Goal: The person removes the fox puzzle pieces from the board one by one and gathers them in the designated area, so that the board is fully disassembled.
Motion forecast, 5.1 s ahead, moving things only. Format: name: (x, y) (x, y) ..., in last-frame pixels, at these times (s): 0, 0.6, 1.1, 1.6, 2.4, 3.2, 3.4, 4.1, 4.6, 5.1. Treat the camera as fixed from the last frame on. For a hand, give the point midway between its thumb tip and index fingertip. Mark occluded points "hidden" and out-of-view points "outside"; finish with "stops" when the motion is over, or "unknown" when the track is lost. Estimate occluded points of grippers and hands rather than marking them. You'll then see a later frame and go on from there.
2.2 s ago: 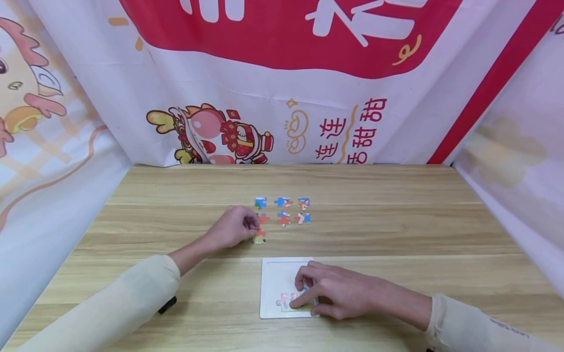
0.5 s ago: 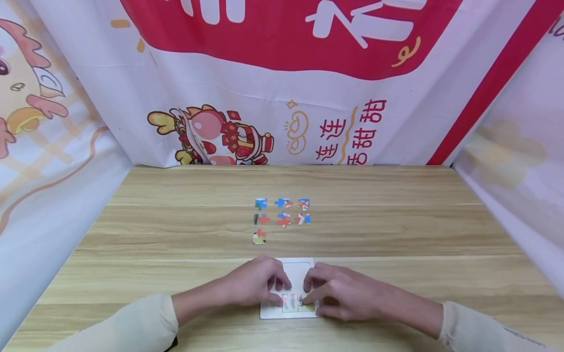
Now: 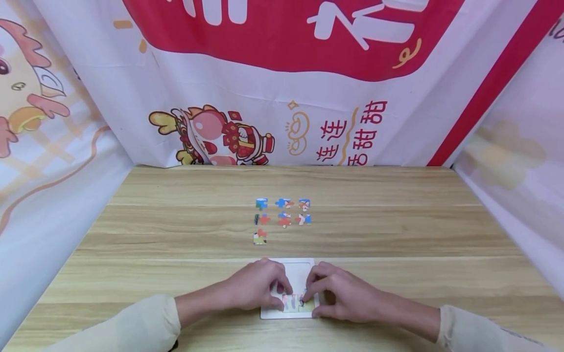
yellow puzzle piece with dark stripes: (291, 303) (291, 303) (291, 302) (290, 302) (287, 280) (284, 257) (285, 250) (285, 237) stops
left hand: (284, 301) (283, 302) (281, 301) (282, 294) (280, 274) (279, 250) (278, 244) (278, 233) stops

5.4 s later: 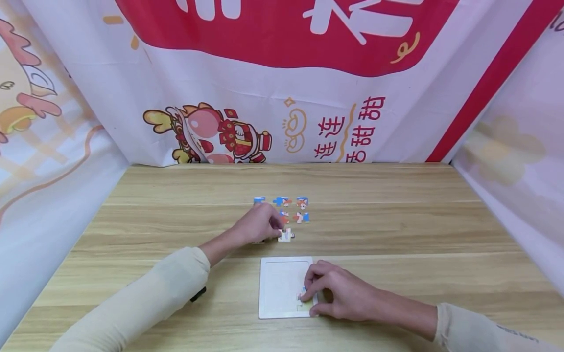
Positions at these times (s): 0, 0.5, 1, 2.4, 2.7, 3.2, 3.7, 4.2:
yellow-green corner puzzle piece: (304, 303) (304, 303) (304, 303) (304, 303) (304, 303) (304, 299) (304, 276) (307, 243)
left hand: (279, 232) (279, 231) (273, 263) (269, 283) stops
right hand: (300, 306) (300, 307) (301, 303) (299, 303) (299, 302) (297, 294) (300, 270) (303, 238)

